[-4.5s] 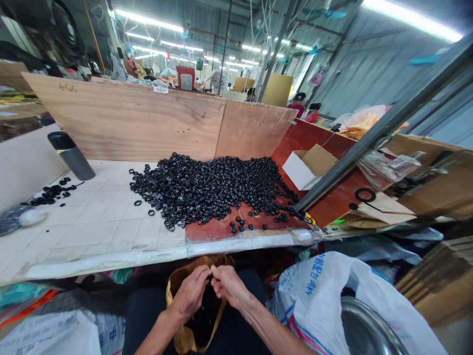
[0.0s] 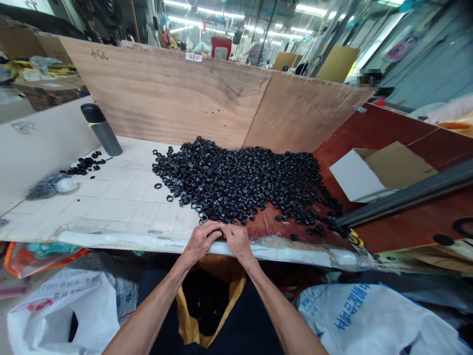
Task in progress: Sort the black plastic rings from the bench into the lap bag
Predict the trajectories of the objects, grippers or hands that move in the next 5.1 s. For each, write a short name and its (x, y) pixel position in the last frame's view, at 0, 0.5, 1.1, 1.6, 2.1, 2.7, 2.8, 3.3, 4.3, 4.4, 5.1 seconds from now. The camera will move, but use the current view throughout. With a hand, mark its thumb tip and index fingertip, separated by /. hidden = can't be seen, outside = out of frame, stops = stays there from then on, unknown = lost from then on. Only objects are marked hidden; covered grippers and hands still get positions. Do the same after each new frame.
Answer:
stack of black plastic rings: (220, 231) (221, 227) (221, 225) (219, 231) (215, 258) (220, 273) (221, 274) (220, 291) hidden hidden hidden
left hand: (221, 232)/(226, 227) (220, 230)/(224, 225) (219, 229)/(221, 224) (218, 235)/(221, 232) (213, 260)/(215, 255) (220, 275)/(222, 274) (220, 276)/(222, 273) (214, 296)/(226, 291) (214, 227)/(214, 226) (214, 228)/(215, 226) (222, 229)/(220, 226)
right hand: (223, 225)/(222, 236) (226, 227)/(224, 231) (224, 229)/(221, 231) (222, 233)/(222, 239) (214, 265)/(214, 259) (221, 278)/(220, 276) (221, 280)/(221, 273) (216, 285)/(221, 289) (223, 227)/(223, 225) stops

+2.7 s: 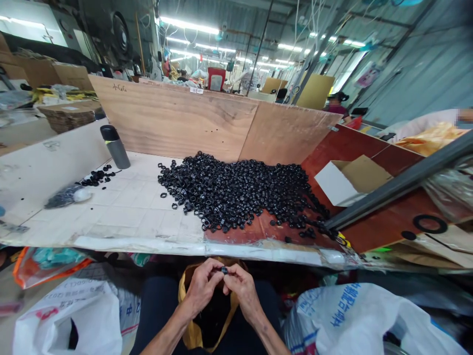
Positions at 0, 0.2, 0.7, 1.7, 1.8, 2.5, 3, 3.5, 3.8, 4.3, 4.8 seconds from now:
stack of black plastic rings: (223, 270) (224, 272) (223, 289) hidden hidden hidden hidden hidden hidden hidden hidden
stack of black plastic rings: hidden hidden hidden (219, 230) (220, 230) (222, 228) (223, 230) (222, 230) (222, 230) (223, 229) (223, 247)
left hand: (224, 271)/(225, 271) (223, 272)/(225, 271) (219, 293)/(229, 288) (216, 231)/(216, 230) (216, 232)/(217, 230) (224, 231)/(221, 229) (223, 233)/(224, 228) (222, 232)/(224, 229) (221, 233)/(223, 229) (220, 232)/(222, 228) (221, 248)/(226, 244)
right hand: (225, 274)/(223, 274) (225, 275)/(224, 271) (219, 286)/(224, 288) (224, 231)/(224, 229) (225, 232)/(224, 230) (226, 230)/(224, 228) (225, 231)/(225, 229) (225, 231)/(223, 228) (226, 230)/(224, 232) (225, 233)/(224, 232) (225, 238)/(222, 250)

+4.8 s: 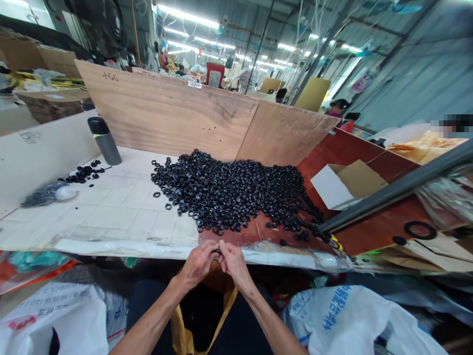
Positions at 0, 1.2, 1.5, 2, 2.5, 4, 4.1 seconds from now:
left hand: (216, 254)/(222, 249) (220, 237)/(223, 234) (220, 237)/(222, 237) (222, 236)/(221, 228) (222, 236)/(224, 228) stops
right hand: (221, 243)/(218, 254) (237, 232)/(236, 229) (233, 229)/(234, 228) (226, 231)/(228, 227) (227, 232)/(226, 229) (229, 231)/(225, 237) (232, 229)/(227, 237)

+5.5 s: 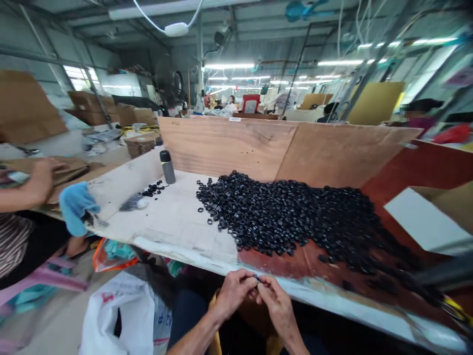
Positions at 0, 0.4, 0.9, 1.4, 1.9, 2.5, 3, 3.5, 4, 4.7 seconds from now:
stack of black plastic rings: (258, 280) (261, 307) hidden hidden hidden hidden hidden hidden hidden hidden
stack of black plastic rings: hidden hidden hidden (262, 252) (257, 249) (254, 250) (256, 250) (254, 251) (255, 283) hidden
left hand: (254, 280)/(259, 283) (256, 308)/(268, 305) (246, 250)/(247, 245) (254, 256)/(258, 248) (251, 253)/(257, 248) (255, 255)/(253, 247) (254, 254)/(256, 248) (252, 252)/(254, 248) (250, 279)/(255, 276) (250, 253)/(252, 247)
right hand: (257, 282)/(256, 283) (261, 304)/(263, 309) (273, 254)/(270, 247) (269, 256)/(268, 252) (266, 250)/(265, 242) (259, 252)/(257, 249) (258, 252)/(257, 248) (259, 253)/(260, 260) (259, 271)/(261, 276) (264, 255)/(259, 248)

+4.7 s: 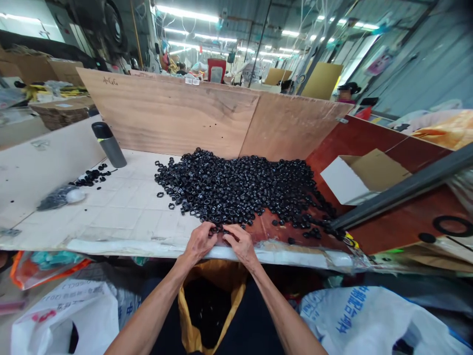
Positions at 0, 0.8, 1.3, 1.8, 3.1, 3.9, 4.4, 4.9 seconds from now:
stack of black plastic rings: (219, 231) (221, 230) (220, 230) (219, 230) (217, 259) (219, 258) (218, 269) hidden

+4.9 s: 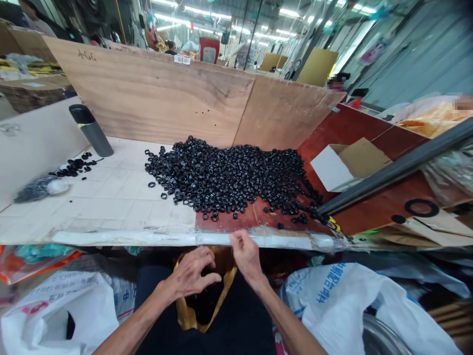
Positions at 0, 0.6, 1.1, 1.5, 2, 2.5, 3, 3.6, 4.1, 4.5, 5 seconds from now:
stack of black plastic rings: hidden (219, 219) (217, 218) (219, 217) (219, 217) (220, 220) (218, 217) (212, 235) (211, 253) (206, 256) (207, 256)
left hand: (218, 268)/(215, 265) (218, 222)/(220, 218) (221, 221)/(217, 215) (220, 219)/(221, 214) (219, 220)/(221, 213) (220, 222)/(223, 216) (217, 220)/(219, 213) (212, 239)/(217, 231) (203, 257)/(213, 249) (208, 259)/(209, 255) (210, 260)/(211, 253)
right hand: (230, 236)/(231, 240) (224, 214)/(223, 213) (222, 216)/(220, 214) (221, 216)/(219, 214) (223, 218)/(219, 213) (223, 214)/(223, 223) (225, 216)/(224, 224) (217, 230)/(215, 238) (211, 246)/(213, 253) (208, 254)/(210, 256) (210, 253)/(210, 258)

